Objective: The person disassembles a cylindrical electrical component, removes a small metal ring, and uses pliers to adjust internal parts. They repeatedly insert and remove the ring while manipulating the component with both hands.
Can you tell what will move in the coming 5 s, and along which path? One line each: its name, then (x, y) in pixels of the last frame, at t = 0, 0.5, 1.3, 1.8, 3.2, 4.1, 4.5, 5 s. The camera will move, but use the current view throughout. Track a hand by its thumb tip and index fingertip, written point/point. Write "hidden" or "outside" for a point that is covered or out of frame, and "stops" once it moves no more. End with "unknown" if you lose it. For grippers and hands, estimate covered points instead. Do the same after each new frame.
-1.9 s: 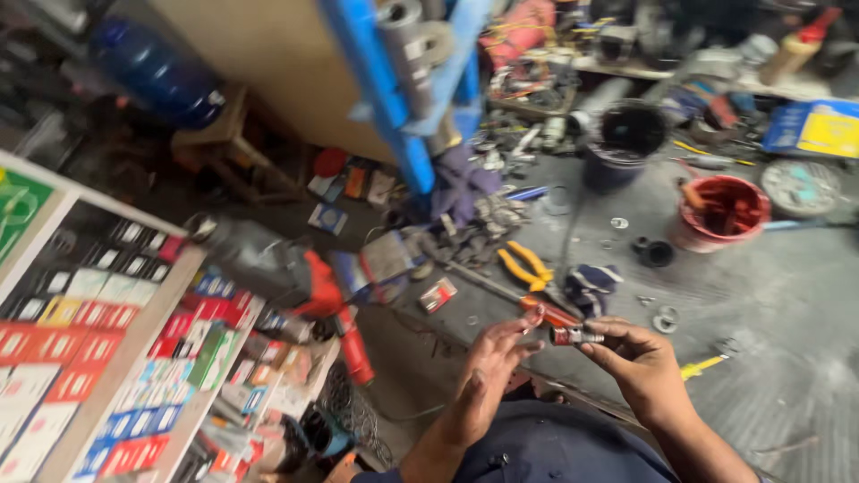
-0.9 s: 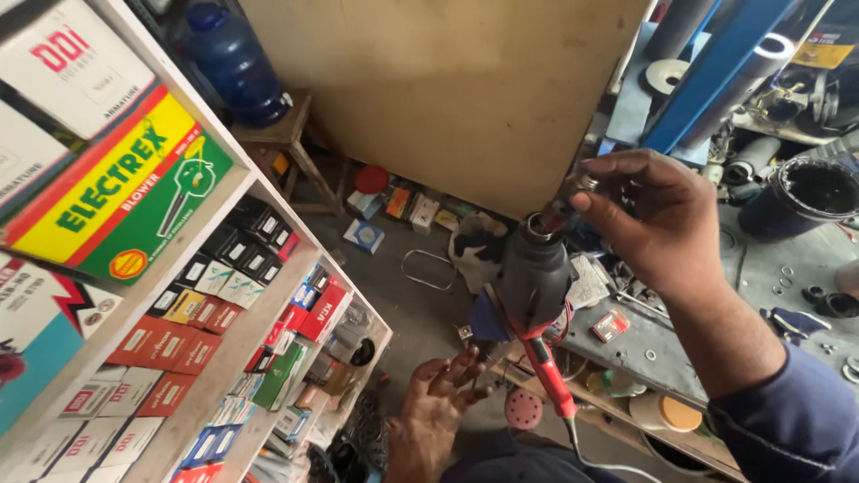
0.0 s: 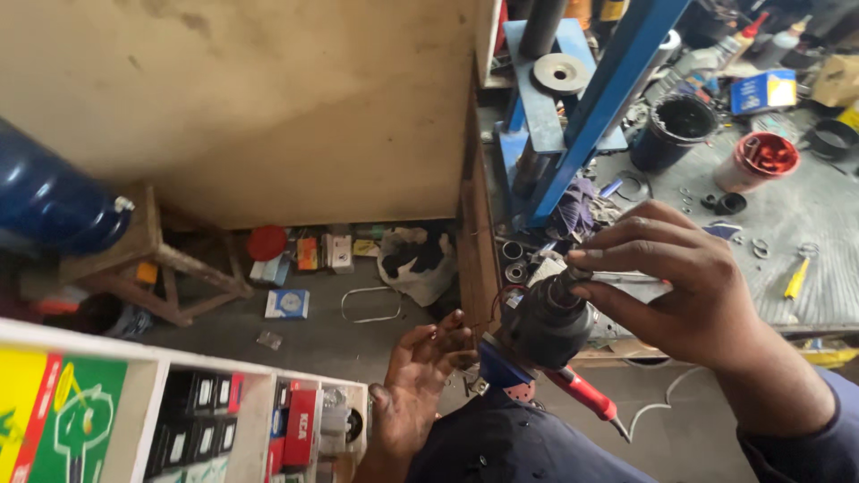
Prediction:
cylindrical metal tool-holder shaft: (569, 283) (574, 283) (571, 284) (558, 294) (539, 294) (540, 291) (547, 290) (547, 286)
left hand: (373, 388)/(433, 326) (369, 364)/(434, 315) (392, 380)/(429, 307) (459, 419)/(471, 325) (539, 328)/(531, 311) (536, 323)/(526, 311) (542, 320)/(536, 309) (547, 321)/(537, 309)
right hand: (581, 292)/(581, 262) (593, 302)/(582, 273) (586, 269)/(493, 231) (560, 283)/(497, 232) (540, 281)/(496, 229) (547, 280)/(498, 229) (549, 277)/(503, 226) (547, 274)/(506, 228)

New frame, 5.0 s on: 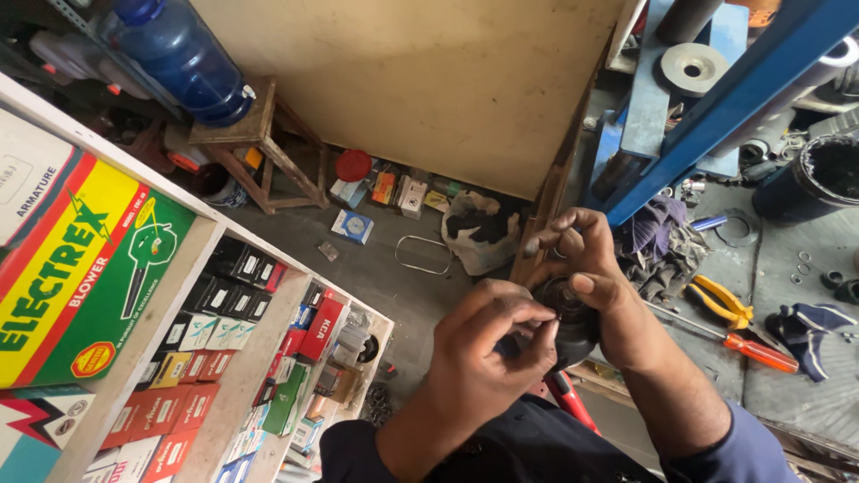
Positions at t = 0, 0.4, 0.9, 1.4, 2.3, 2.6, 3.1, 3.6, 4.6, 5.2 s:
left hand: (554, 327)/(546, 311) (551, 325)/(542, 313) (540, 304)/(520, 282) (543, 317)/(526, 288) (549, 336)/(530, 319) (554, 336)/(535, 320) (544, 335)/(529, 322) (543, 338)/(527, 318) (546, 334)/(537, 319) (547, 336)/(537, 316)
right hand: (573, 282)/(557, 224) (571, 276)/(563, 222) (573, 285)/(556, 226) (576, 291)/(558, 224) (569, 295)/(552, 227) (562, 292)/(548, 227) (559, 293)/(553, 227) (564, 295)/(556, 227) stops

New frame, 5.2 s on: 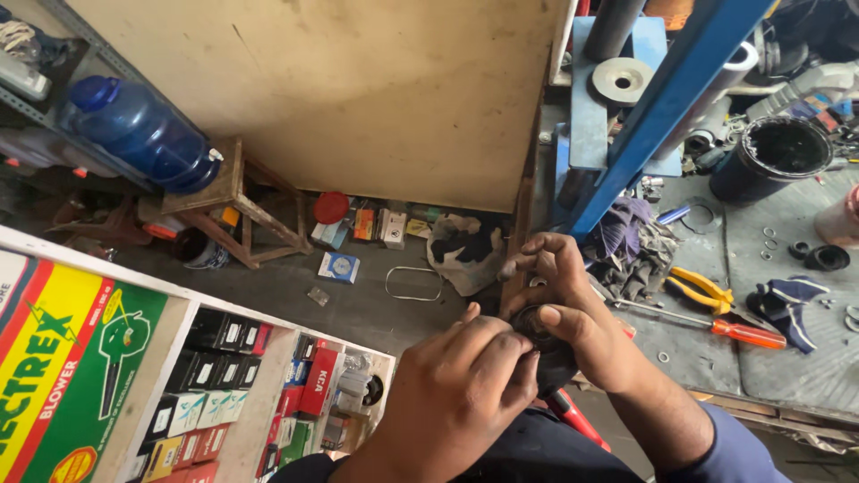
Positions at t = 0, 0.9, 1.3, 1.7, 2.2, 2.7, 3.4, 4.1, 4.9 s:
left hand: (531, 361)/(516, 344) (530, 355)/(511, 336) (522, 356)/(502, 328) (525, 364)/(509, 348) (525, 365)/(504, 355) (521, 361)/(503, 349) stops
right hand: (543, 319)/(523, 249) (546, 321)/(525, 249) (544, 321)/(520, 252) (540, 324)/(511, 257) (534, 327)/(499, 277) (548, 353)/(547, 313) (544, 356)/(546, 319) (547, 361)/(545, 317) (529, 296)/(518, 276)

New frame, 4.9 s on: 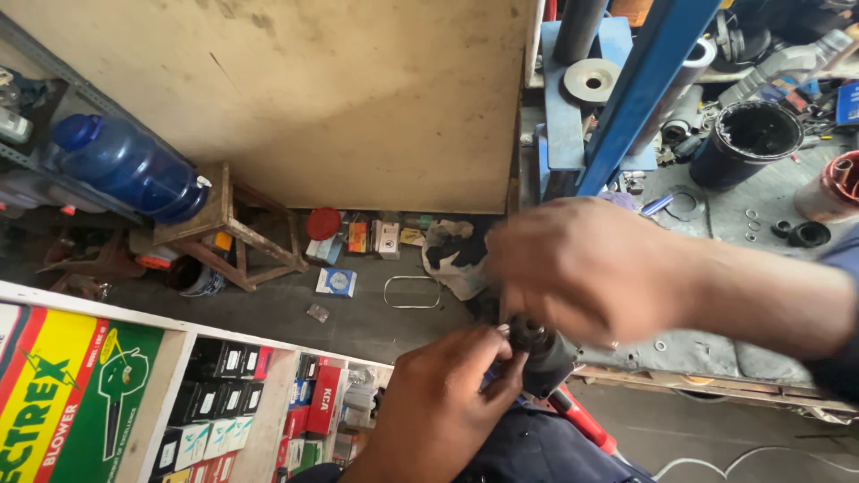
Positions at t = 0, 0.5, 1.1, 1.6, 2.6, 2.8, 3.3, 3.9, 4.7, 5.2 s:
cylindrical metal tool-holder shaft: (526, 329) hidden hidden hidden (514, 330) (524, 326) (518, 330) (515, 333) (500, 346) (501, 344)
left hand: (520, 359)/(497, 353) (525, 361)/(500, 365) (530, 361)/(508, 355) (521, 367)/(496, 366) (484, 359)/(462, 359) (482, 356)/(466, 356) (475, 359)/(459, 362) (473, 362)/(454, 365) (493, 370)/(467, 369) (507, 377)/(490, 372)
right hand: (514, 300)/(502, 281) (451, 281)/(426, 241) (447, 286)/(449, 267) (532, 360)/(534, 320) (523, 332)/(495, 338) (517, 320)/(500, 355) (528, 335)/(491, 350) (517, 343)/(484, 347) (488, 338)/(456, 308) (495, 332)/(465, 320)

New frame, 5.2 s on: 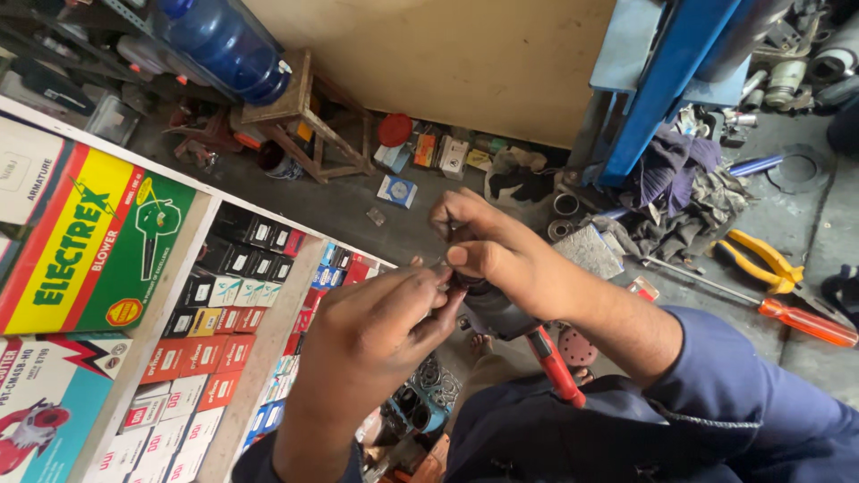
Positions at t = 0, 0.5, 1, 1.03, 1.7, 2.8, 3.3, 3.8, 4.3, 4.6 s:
cylindrical metal tool-holder shaft: (463, 270) (474, 265) (480, 269) (481, 268) (477, 269) (481, 267) (481, 267) (481, 267) (481, 267) hidden
left hand: (455, 302)/(432, 290) (458, 294)/(432, 292) (464, 293)/(436, 292) (465, 293)/(436, 293) (462, 300)/(436, 290) (459, 295)/(433, 293) (456, 291)/(432, 276) (457, 282)/(430, 267) (446, 246)/(443, 178) (652, 249)/(667, 143)
right hand: (461, 256)/(440, 238) (469, 258)/(445, 233) (480, 259)/(455, 227) (480, 259)/(455, 227) (473, 265)/(456, 240) (517, 314)/(506, 224) (470, 329)/(511, 221) (470, 298)/(536, 222) (468, 297)/(540, 230) (464, 307)/(503, 245)

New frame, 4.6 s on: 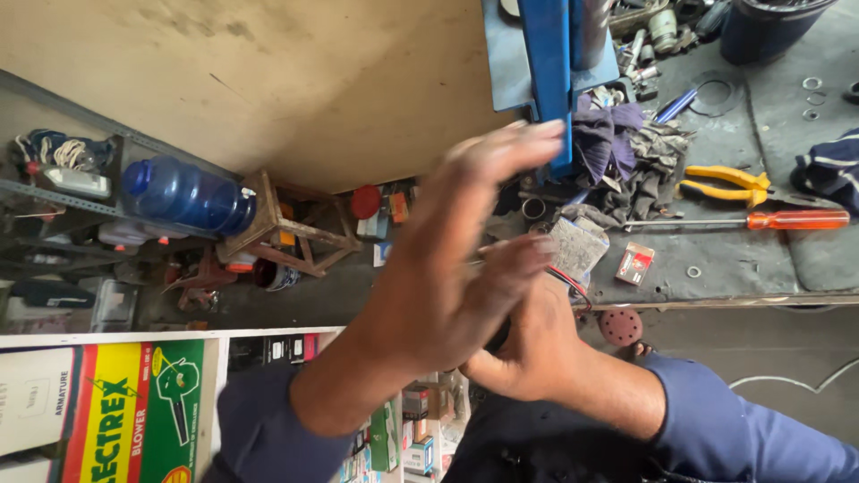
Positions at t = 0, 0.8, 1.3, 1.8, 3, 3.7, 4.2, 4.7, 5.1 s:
left hand: (534, 253)/(532, 154) (529, 221)/(505, 208) (543, 232)/(522, 206) (540, 242)/(526, 187) (570, 243)/(527, 139) (557, 225)/(516, 142) (309, 256)/(321, 152) (458, 406)/(375, 352) (688, 405)/(621, 373)
right hand: (464, 345)/(472, 275) (450, 356)/(459, 294) (451, 366)/(454, 309) (438, 377)/(453, 315) (449, 357)/(477, 302) (441, 358)/(472, 324) (481, 330)/(519, 276) (700, 216)/(744, 188) (655, 154)/(683, 101)

